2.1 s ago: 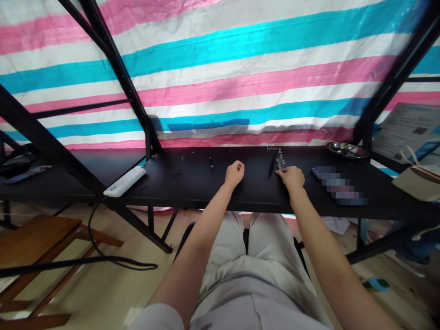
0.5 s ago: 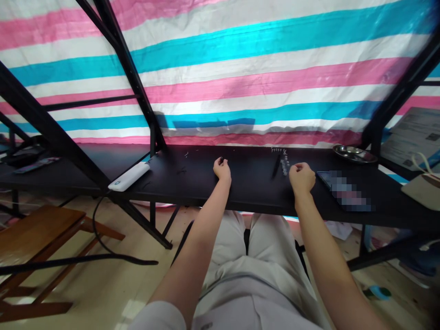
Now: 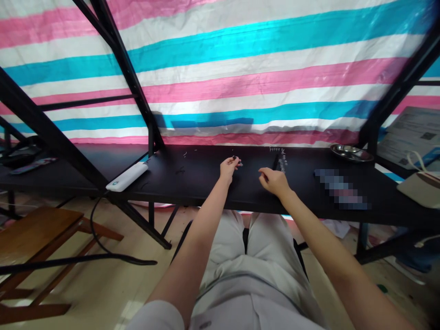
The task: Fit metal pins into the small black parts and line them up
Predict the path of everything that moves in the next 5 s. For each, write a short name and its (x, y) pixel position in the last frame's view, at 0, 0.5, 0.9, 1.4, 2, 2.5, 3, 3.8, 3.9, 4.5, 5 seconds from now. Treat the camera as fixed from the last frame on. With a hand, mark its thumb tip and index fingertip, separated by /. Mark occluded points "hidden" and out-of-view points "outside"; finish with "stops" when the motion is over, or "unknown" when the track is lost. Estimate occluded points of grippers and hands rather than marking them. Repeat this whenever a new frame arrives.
small black tubular part: (234, 159) (248, 165) (247, 165) (246, 171) (247, 171) (250, 169) hidden hidden hidden hidden hidden
silver metal pin: hidden (253, 168) (253, 170) (253, 171) (253, 173) (254, 170) (259, 162) (283, 173) stops
left hand: (239, 158)/(239, 159) (253, 167)/(252, 165) (253, 166)/(251, 167) (251, 163)/(246, 168) (252, 165)/(247, 169) (254, 167)/(252, 169) (247, 162)/(245, 164) (275, 176)/(271, 176) (275, 176)/(271, 177) (275, 178)/(270, 168) (273, 178)/(272, 169)
right hand: (262, 174)/(258, 170) (256, 172)/(256, 171) (255, 173)/(256, 173) (255, 175)/(256, 176) (254, 175)/(255, 173) (256, 173)/(257, 173) (265, 169)/(264, 164) (283, 174)/(285, 177) stops

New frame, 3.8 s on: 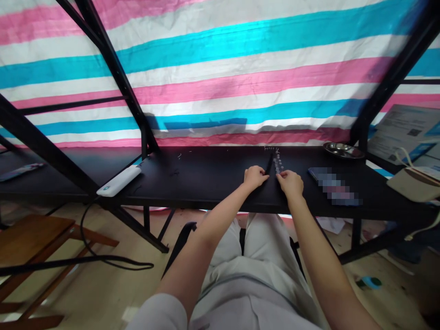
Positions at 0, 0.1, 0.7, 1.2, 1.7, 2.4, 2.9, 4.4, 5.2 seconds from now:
small black tubular part: hidden hidden hidden hidden hidden (263, 167) (262, 167) (265, 169) (238, 164)
silver metal pin: (278, 173) (278, 174) (278, 174) (278, 175) (278, 175) (268, 170) hidden hidden hidden
left hand: (269, 176)/(266, 176) (270, 177)/(266, 178) (269, 178)/(264, 169) (267, 178)/(267, 170) (268, 177)/(270, 169) (259, 168)/(259, 165) (260, 167)/(262, 164) (266, 170)/(266, 168) (239, 168)/(239, 166)
right hand: (278, 174)/(279, 176) (278, 176)/(279, 177) (276, 177)/(280, 176) (276, 176)/(280, 177) (277, 177)/(280, 177) (268, 179)/(268, 179) (265, 180)/(265, 180) (267, 176)/(265, 175) (258, 179)/(259, 179)

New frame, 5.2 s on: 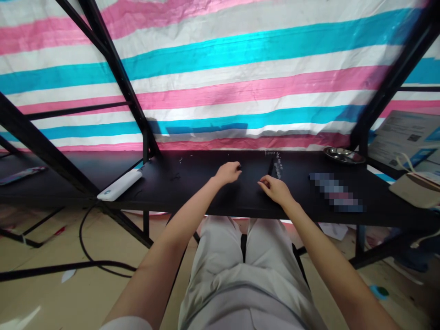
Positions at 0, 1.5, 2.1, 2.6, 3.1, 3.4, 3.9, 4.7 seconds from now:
small black tubular part: (240, 169) (205, 164) hidden hidden (205, 164) stops
left hand: (240, 172)/(240, 170) (208, 169)/(205, 169) (210, 164)/(201, 155) (215, 166)/(213, 159) (223, 171)/(225, 165) (234, 175)/(238, 169) (266, 181)/(271, 168) (267, 182)/(266, 177)
right hand: (260, 183)/(260, 183) (261, 183)/(260, 184) (270, 177)/(269, 181) (283, 178)/(285, 178) (279, 179)/(282, 179) (278, 178)/(281, 178) (278, 177)/(281, 178) (271, 180)/(273, 180)

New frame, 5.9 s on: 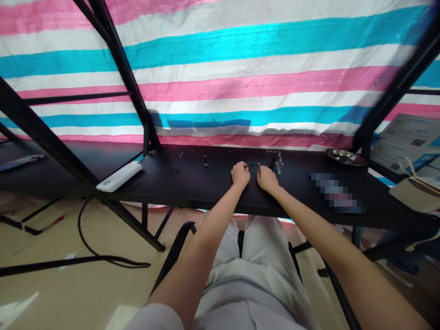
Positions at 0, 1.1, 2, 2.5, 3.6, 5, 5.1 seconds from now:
small black tubular part: (250, 166) (247, 164) (251, 167) (251, 166) (212, 159) stops
silver metal pin: (258, 165) (251, 167) (253, 169) hidden (212, 164) stops
left hand: (247, 168)/(248, 168) (244, 162)/(247, 158) (250, 165)/(251, 163) (251, 166)/(253, 164) (212, 157)/(214, 157) (208, 158)/(210, 157) (208, 158)/(210, 157)
right hand: (258, 173)/(259, 172) (252, 172)/(252, 171) (253, 171)/(254, 171) (249, 172)/(250, 172) (248, 171)/(245, 168) stops

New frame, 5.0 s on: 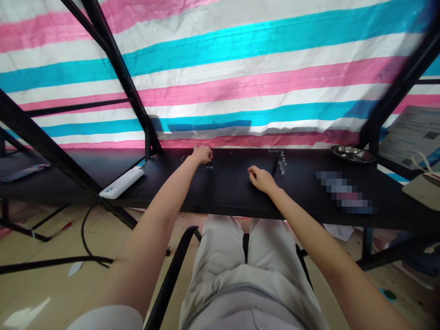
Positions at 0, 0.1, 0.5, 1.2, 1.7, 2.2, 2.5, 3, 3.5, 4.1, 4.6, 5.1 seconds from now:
small black tubular part: hidden hidden hidden (274, 169) (274, 167) (266, 170) (247, 169) (241, 170) (240, 167) (245, 167) (248, 170) (250, 173)
silver metal pin: hidden hidden hidden hidden hidden (282, 171) (281, 171) (252, 167) (249, 167) (252, 168) (251, 170) (250, 171)
left hand: (209, 161)/(211, 160) (209, 161)/(211, 160) (210, 161)/(211, 159) (255, 171)/(261, 159) (274, 173)/(277, 162) (265, 170)/(265, 169) (247, 170)/(246, 169) (241, 171)/(241, 170) (241, 168)/(241, 168) (245, 170)/(247, 164) (248, 173)/(250, 169) (250, 174)/(251, 173)
right hand: (250, 174)/(247, 171) (250, 174)/(247, 172) (250, 174)/(247, 172) (303, 160)/(302, 152) (284, 174)/(289, 170) (281, 173)/(286, 172) (282, 174)/(285, 173) (253, 175)/(253, 174) (252, 173)/(253, 171) (253, 174)/(254, 171) (251, 175)/(252, 172) (251, 176)/(251, 173)

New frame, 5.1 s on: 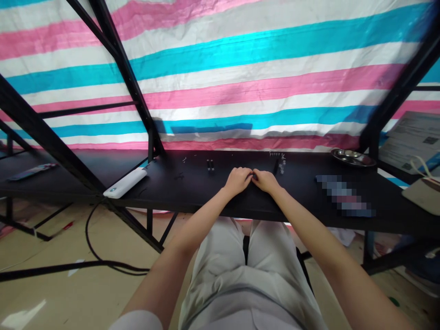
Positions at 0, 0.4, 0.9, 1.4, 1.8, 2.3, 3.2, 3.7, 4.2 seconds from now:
small black tubular part: (251, 174) (249, 170) (219, 161) stops
silver metal pin: (251, 173) (250, 174) (220, 166) (216, 169) stops
left hand: (251, 176)/(252, 175) (246, 169)/(248, 172) (218, 159)/(218, 159) (213, 159)/(216, 161) (214, 160)/(216, 161) (216, 161)/(217, 161) (236, 159)/(237, 157) (273, 173)/(278, 160) (268, 172)/(271, 172)
right hand: (252, 177)/(253, 175) (250, 176)/(251, 174) (251, 176)/(251, 174) (252, 176)/(251, 174) (252, 176)/(251, 174) (252, 176)/(251, 175) (258, 169)/(257, 168) (293, 168)/(297, 163) (282, 173)/(286, 171)

